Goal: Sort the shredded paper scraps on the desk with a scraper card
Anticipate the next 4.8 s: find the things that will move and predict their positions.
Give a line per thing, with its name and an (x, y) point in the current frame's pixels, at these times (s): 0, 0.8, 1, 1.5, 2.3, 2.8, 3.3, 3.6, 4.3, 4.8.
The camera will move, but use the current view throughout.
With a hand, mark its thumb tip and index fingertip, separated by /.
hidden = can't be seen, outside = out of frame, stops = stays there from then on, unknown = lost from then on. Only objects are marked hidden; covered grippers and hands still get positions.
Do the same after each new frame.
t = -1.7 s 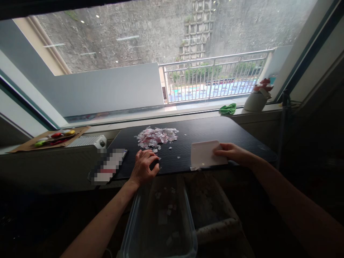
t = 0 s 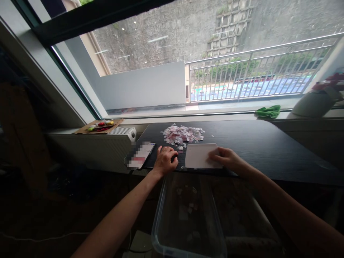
white scraper card: (203, 156) (203, 160) (204, 159) (205, 162) (201, 147) (200, 142) (216, 150) (213, 149) (217, 147) (211, 151)
pink and white paper scrap: (181, 148) (181, 148) (181, 148) (181, 148) (181, 148) (188, 158) (193, 155) (193, 155) (193, 155) (192, 160)
left hand: (175, 158)/(178, 157) (176, 158)/(178, 157) (176, 158)/(178, 157) (176, 158)/(178, 157) (176, 158)/(178, 151) (177, 158)/(178, 152) (187, 160)/(188, 155) (189, 160)/(190, 159) (191, 161)/(192, 155) (185, 157)/(187, 157)
right hand: (208, 156)/(209, 155) (208, 160)/(209, 160) (209, 161)/(209, 159) (211, 163)/(211, 161) (205, 151)/(206, 150) (204, 145)/(205, 145) (222, 152)/(222, 153) (217, 152)/(218, 153) (224, 148)/(221, 149) (219, 153)/(217, 153)

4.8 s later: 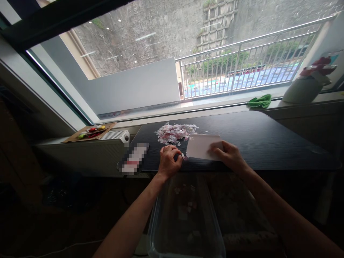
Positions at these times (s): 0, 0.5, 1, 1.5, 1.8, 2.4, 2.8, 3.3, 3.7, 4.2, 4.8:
white scraper card: (204, 147) (203, 150) (200, 153) (200, 152) (198, 153) (208, 141) (208, 143) (208, 142) (206, 144) (208, 145) (203, 146)
pink and white paper scrap: (186, 158) (184, 160) (181, 165) (182, 167) hidden hidden hidden hidden hidden hidden hidden
left hand: (180, 156)/(181, 156) (180, 157)/(183, 157) (176, 155)/(180, 154) (175, 154)/(180, 154) (175, 154)/(179, 153) (175, 154)/(179, 153) (182, 159)/(187, 158) stops
right hand: (212, 149)/(210, 148) (211, 150)/(209, 150) (207, 154)/(206, 154) (207, 152)/(206, 152) (205, 154)/(204, 154) (215, 143)/(212, 143) (213, 143)/(213, 145) (213, 142)/(213, 144) (212, 144)/(212, 147) (214, 145)/(214, 147) (209, 147)/(208, 148)

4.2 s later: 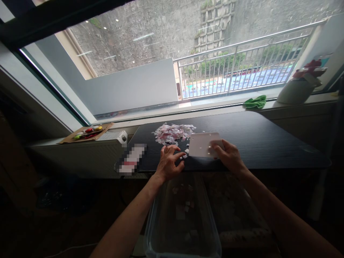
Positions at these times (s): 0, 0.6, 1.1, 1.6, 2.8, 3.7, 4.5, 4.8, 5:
white scraper card: (205, 145) (200, 146) (209, 142) (208, 141) (220, 149) (199, 135) (221, 147) (223, 145) (223, 149)
large white paper scrap: (187, 151) (188, 150) (190, 150) (193, 155) (207, 166) hidden hidden hidden hidden
right hand: (211, 144)/(211, 147) (206, 147)/(205, 148) (213, 145)/(213, 146) (216, 143)/(215, 144) (226, 148)/(223, 145) (206, 136)/(206, 133) (224, 146)/(222, 143) (228, 146)/(226, 142) (230, 149)/(227, 145)

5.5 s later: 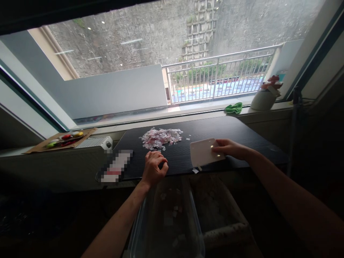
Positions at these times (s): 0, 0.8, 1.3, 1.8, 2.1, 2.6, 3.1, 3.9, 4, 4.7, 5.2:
white scraper card: (206, 152) (207, 133) (206, 130) (201, 148) (200, 148) (201, 153) (200, 154) (205, 156) (206, 153) (187, 157) (176, 141)
small square paper scrap: hidden hidden (187, 163) (187, 163) (187, 163) (188, 169) (188, 170) hidden hidden hidden hidden
left hand: (165, 163)/(167, 164) (165, 162)/(167, 164) (161, 160)/(164, 161) (160, 162)/(162, 161) (160, 162)/(162, 161) (160, 162)/(162, 161) (159, 162)/(162, 161) (160, 163)/(163, 161) (163, 165)/(166, 162) (157, 173)/(160, 168) (151, 156)/(154, 155)
right hand: (211, 151)/(208, 148) (212, 134)/(213, 132) (210, 133)/(210, 130) (205, 146)/(204, 144) (204, 148)/(203, 145) (206, 152)/(203, 148) (205, 153)/(203, 149) (210, 152)/(208, 149) (210, 151)/(209, 147) (192, 157)/(192, 153) (180, 143)/(183, 141)

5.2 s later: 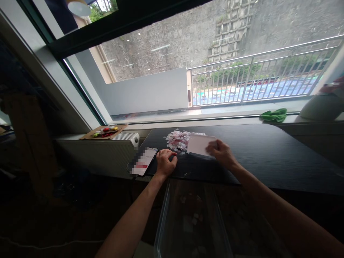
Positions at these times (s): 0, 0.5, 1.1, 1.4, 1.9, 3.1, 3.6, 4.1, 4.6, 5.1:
white scraper card: (202, 145) (199, 148) (204, 154) (203, 156) (196, 159) (190, 158) (198, 162) (199, 152) (200, 144) (240, 156)
small pale paper scrap: hidden (185, 160) (185, 163) (183, 166) (179, 170) hidden hidden hidden hidden hidden
right hand: (207, 148)/(209, 146) (204, 149)/(206, 148) (211, 153)/(211, 152) (208, 156)/(207, 153) (202, 159)/(201, 156) (196, 158)/(197, 157) (203, 162)/(202, 158) unknown

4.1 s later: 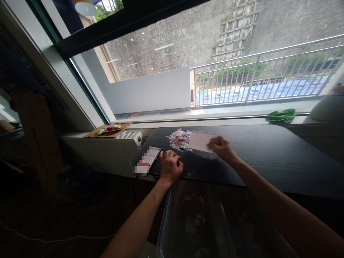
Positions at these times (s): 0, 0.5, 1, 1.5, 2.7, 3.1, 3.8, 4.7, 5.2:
white scraper card: (203, 152) (204, 144) (246, 157) (249, 168) (215, 139) (228, 149) (229, 162) (222, 164) (220, 171)
small white paper scrap: hidden hidden (226, 173) (233, 182) hidden hidden hidden hidden hidden
left hand: (179, 161)/(182, 162) (179, 162)/(182, 162) (179, 161)/(182, 161) (179, 161)/(181, 161) (179, 161)/(182, 161) (179, 161)/(182, 161) (179, 161)/(182, 161) (187, 169)/(189, 165) (186, 168)/(188, 164)

